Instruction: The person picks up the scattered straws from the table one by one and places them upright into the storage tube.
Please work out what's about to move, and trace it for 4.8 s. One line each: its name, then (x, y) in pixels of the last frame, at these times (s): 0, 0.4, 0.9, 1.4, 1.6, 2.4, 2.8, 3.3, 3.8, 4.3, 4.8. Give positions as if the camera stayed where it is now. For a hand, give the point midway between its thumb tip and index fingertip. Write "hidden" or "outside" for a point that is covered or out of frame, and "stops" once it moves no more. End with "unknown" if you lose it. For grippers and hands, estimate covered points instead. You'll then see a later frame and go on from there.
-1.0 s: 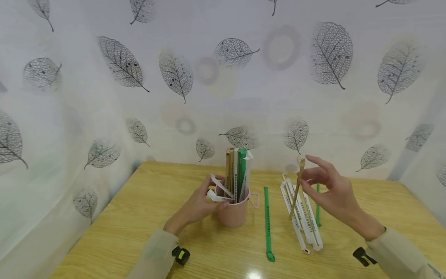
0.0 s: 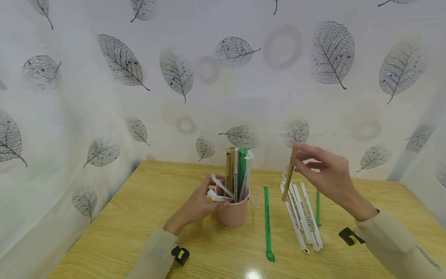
brown paper-wrapped straw: (289, 174) (273, 165) (254, 162) (248, 173) (247, 176) stops
green wrapped straw: (268, 224) (268, 224) (268, 224) (268, 224) (268, 224) (268, 224) (268, 224) (267, 219) (269, 219) (275, 217) (282, 202)
right hand: (295, 156) (280, 146) (264, 138) (250, 154) (249, 160) (252, 171) (262, 195) (270, 244) (270, 253) (269, 249) (283, 203)

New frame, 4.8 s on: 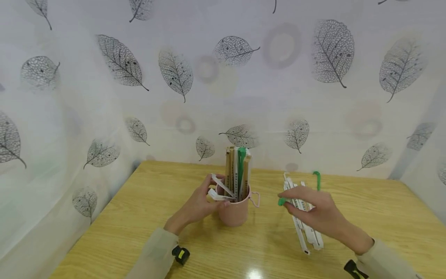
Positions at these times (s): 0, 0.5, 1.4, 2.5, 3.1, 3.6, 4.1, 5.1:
green wrapped straw: (282, 201) (293, 190) (270, 162) (247, 181) (224, 189) stops
white paper-wrapped straw: (309, 206) (309, 206) (309, 206) hidden hidden (310, 208) (314, 216) (309, 176)
right hand: (284, 203) (297, 172) (279, 137) (246, 175) (265, 164) (304, 187) (304, 188) (312, 146)

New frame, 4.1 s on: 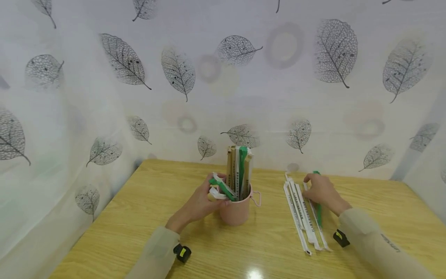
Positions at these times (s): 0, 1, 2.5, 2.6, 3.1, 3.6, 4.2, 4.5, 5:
white paper-wrapped straw: (316, 216) (311, 176) (252, 170) (251, 174) (249, 178) (234, 177) stops
green wrapped straw with bent tip: (319, 209) (319, 209) (319, 209) (319, 209) (319, 209) (319, 209) (319, 209) (323, 201) (323, 207)
right hand: (306, 188) (315, 147) (259, 153) (257, 157) (253, 171) (263, 165) (317, 172) (324, 178) (325, 182)

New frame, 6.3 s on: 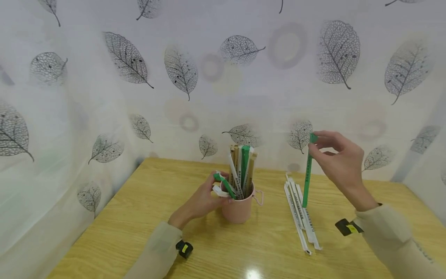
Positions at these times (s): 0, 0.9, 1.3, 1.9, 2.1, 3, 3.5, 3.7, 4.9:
green wrapped straw with bent tip: (308, 170) (261, 162) (255, 170) (251, 180) (252, 179) stops
wide white paper-wrapped straw: (308, 219) (308, 219) (308, 219) (308, 219) (308, 219) (308, 219) (309, 213) (308, 209) (298, 173)
white paper-wrapped straw: hidden hidden hidden hidden hidden (310, 222) (317, 230) (314, 221) (314, 221)
right hand: (313, 140) (273, 141) (260, 156) (254, 172) (257, 170) (293, 184) (297, 185) (299, 181) (302, 147)

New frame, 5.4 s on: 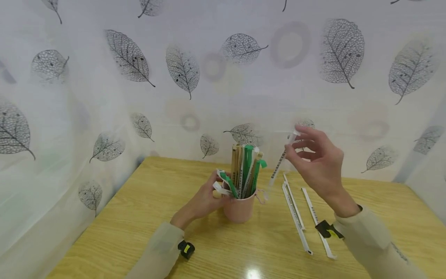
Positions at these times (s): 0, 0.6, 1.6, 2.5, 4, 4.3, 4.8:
wide white paper-wrapped straw: (279, 165) (265, 163) (252, 178) (241, 178) stops
white paper-wrapped straw: (316, 220) (316, 220) (316, 220) (316, 220) (316, 220) (320, 212) (316, 199)
right hand: (292, 139) (275, 142) (254, 173) (287, 176) (308, 187) (313, 176) (315, 162)

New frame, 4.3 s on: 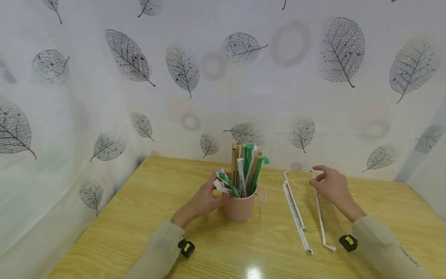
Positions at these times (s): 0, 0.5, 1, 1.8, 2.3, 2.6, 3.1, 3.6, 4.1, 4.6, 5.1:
white paper-wrapped straw: (320, 212) (316, 198) (300, 174) (261, 159) (251, 167) (250, 170) (251, 179) stops
right hand: (313, 175) (315, 161) (304, 141) (271, 131) (260, 149) (256, 161) (255, 170) (282, 162) (294, 177) (287, 179) (292, 176)

